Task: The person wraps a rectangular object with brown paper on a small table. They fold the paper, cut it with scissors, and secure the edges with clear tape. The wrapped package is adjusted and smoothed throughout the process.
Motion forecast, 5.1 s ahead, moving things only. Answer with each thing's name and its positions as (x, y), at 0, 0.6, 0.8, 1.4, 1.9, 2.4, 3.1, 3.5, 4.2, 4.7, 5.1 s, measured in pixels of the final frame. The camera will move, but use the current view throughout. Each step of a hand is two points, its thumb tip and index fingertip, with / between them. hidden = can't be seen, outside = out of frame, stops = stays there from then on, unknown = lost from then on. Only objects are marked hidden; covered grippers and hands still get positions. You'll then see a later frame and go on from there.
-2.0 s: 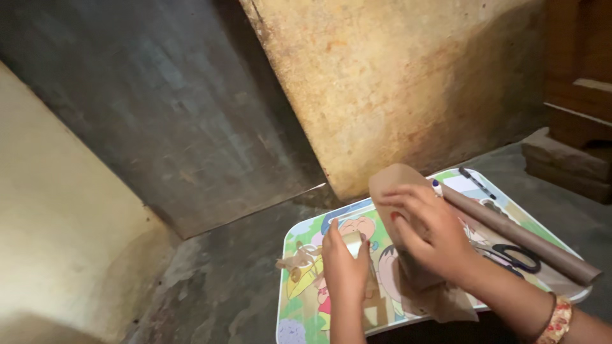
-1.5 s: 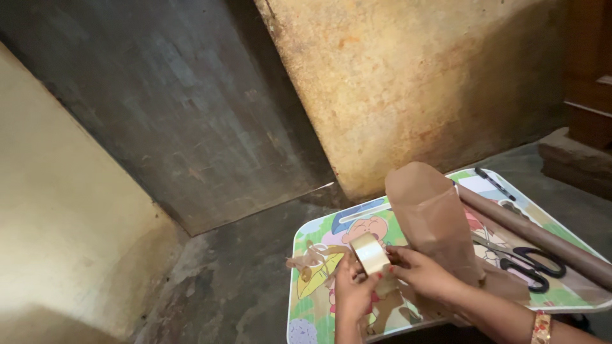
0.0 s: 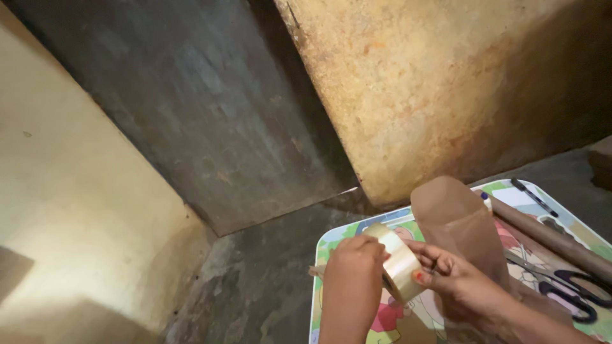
roll of clear tape: (394, 263) (389, 263) (395, 274) (396, 280) (396, 264) (398, 270) (392, 251) (391, 259) (382, 258) (380, 264) (382, 269)
left hand: (386, 257)/(383, 255) (376, 268)/(371, 267) (380, 261)/(373, 264) (378, 261)/(376, 260) (397, 304)/(388, 272) (402, 290)/(396, 271) (412, 283)/(383, 245) (406, 287)/(392, 254) (405, 290)/(384, 259) (403, 295)/(385, 262) (408, 290)/(386, 260)
right hand: (416, 276)/(399, 243) (410, 283)/(390, 249) (406, 280)/(392, 254) (408, 286)/(392, 262) (420, 283)/(404, 255) (420, 285)/(404, 256) (425, 276)/(415, 242) (418, 276)/(411, 241) (415, 263)/(408, 252) (415, 267)/(400, 251) (413, 267)/(403, 254)

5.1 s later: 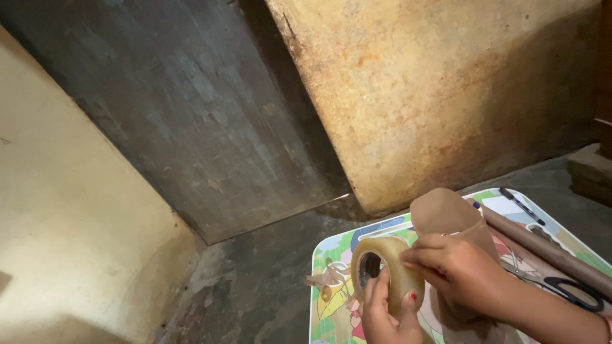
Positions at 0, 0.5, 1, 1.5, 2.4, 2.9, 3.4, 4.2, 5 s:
roll of clear tape: (386, 276) (387, 274) (384, 274) (385, 277) (383, 281) (379, 280) (376, 272) (384, 287) (382, 296)
left hand: (411, 296)/(389, 267) (413, 292)/(389, 263) (410, 292)/(387, 261) (408, 295)/(386, 262) (408, 298)/(384, 269) (399, 289)/(380, 264) (397, 279)/(373, 260) (386, 294)/(375, 272) (384, 294)/(361, 274)
right hand: (417, 273)/(406, 260) (412, 265)/(404, 252) (410, 277)/(407, 263) (412, 272)/(401, 258) (404, 270)/(409, 261) (390, 263)/(386, 256) (391, 246)/(395, 240) (379, 242)/(383, 242) (366, 258)/(368, 253)

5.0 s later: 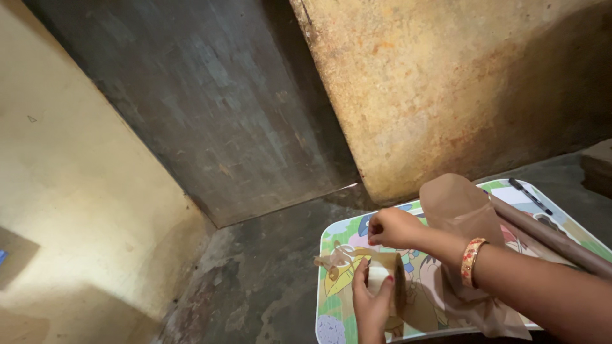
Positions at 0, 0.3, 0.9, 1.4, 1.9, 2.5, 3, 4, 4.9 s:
roll of clear tape: (386, 280) (389, 282) (388, 281) (393, 282) (393, 284) (395, 277) (392, 278) (407, 292) (410, 288)
left hand: (388, 279)/(367, 259) (389, 273)/(370, 260) (381, 267)/(366, 248) (371, 248)/(370, 244) (371, 248)/(370, 241) (365, 250)/(362, 236) (379, 264)/(371, 251) (423, 277)/(412, 252) (579, 267)/(560, 217)
right hand: (372, 243)/(375, 239) (371, 245)/(373, 242) (378, 244)/(386, 242) (372, 243)/(373, 239) (388, 236)/(388, 226) (525, 237)/(519, 237) (505, 228)/(493, 220) (529, 240)/(522, 231) (531, 261)/(525, 229)

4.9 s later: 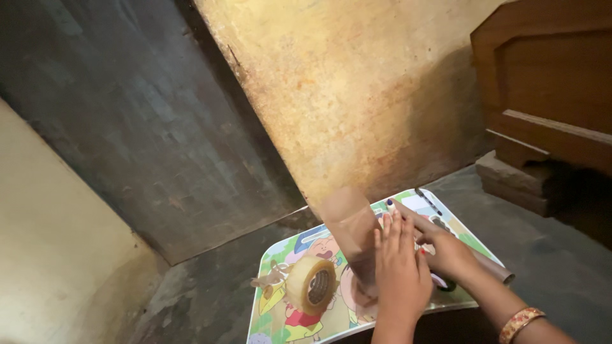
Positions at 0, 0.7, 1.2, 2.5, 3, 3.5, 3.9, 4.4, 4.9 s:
black-handled scissors: (440, 278) (430, 260) (437, 219) (335, 255) (338, 263) (345, 273) (343, 276) (337, 271) (337, 271)
left hand: (420, 252)/(406, 216) (406, 249)/(397, 218) (371, 244)/(364, 214) (313, 243)/(308, 253) (314, 245)/(316, 249) (309, 246)/(316, 249) (305, 246)/(314, 248) stops
right hand: (419, 255)/(415, 229) (441, 272)/(441, 258) (436, 237)/(445, 218) (346, 265)/(348, 252) (352, 283)/(353, 259) (362, 292)/(361, 272) (358, 297)/(360, 275) (353, 291)/(354, 273) (352, 297)/(356, 266)

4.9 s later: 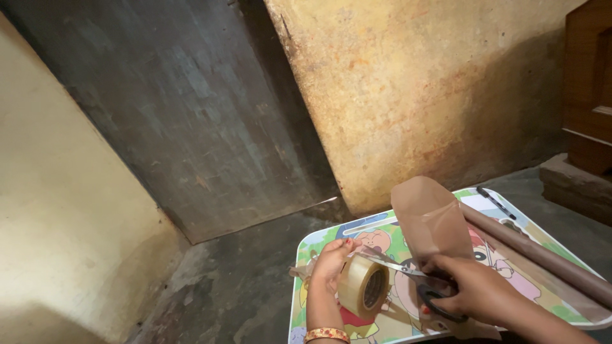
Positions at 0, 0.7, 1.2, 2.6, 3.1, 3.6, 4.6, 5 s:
black-handled scissors: (414, 275) (402, 274) (401, 273) (411, 270) (435, 273) (442, 265) (442, 262) (445, 266)
cut piece of clear tape: hidden hidden (351, 249) (369, 207) (414, 217) (425, 221) (432, 219) (433, 221)
left hand: (351, 240)/(361, 243) (351, 239)/(359, 243) (350, 241)/(359, 243) (364, 205)/(362, 207) (418, 213)/(408, 211) (425, 227)/(424, 217) (430, 223)/(433, 221) (431, 236)/(432, 221)
right hand: (427, 307)/(428, 270) (414, 295)/(410, 271) (412, 294)/(408, 268) (419, 298)/(397, 227) (440, 297)/(414, 224) (444, 285)/(425, 211) (461, 291)/(439, 224) (460, 293)/(432, 226)

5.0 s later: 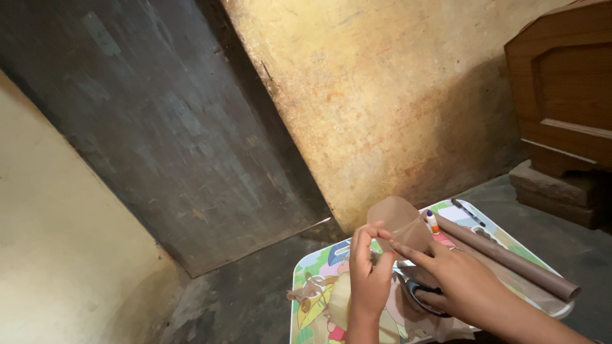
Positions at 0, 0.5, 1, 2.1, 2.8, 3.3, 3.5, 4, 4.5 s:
black-handled scissors: (405, 275) (411, 278) (412, 255) (318, 249) (317, 277) (307, 275) (306, 289) stops
left hand: (389, 251)/(388, 238) (402, 254)/(394, 244) (362, 245)/(344, 230) (304, 260)/(306, 250) (322, 304)/(320, 299) (325, 300)/(324, 297) (325, 301)/(325, 298) (324, 274)/(327, 268) (361, 252)/(364, 237)
right hand: (419, 297)/(393, 241) (421, 296)/(399, 246) (420, 283)/(411, 215) (395, 268)/(385, 232) (398, 261)/(395, 244) (350, 284)/(340, 261) (343, 288)/(333, 264) (350, 285)/(339, 259) (378, 250)/(368, 229)

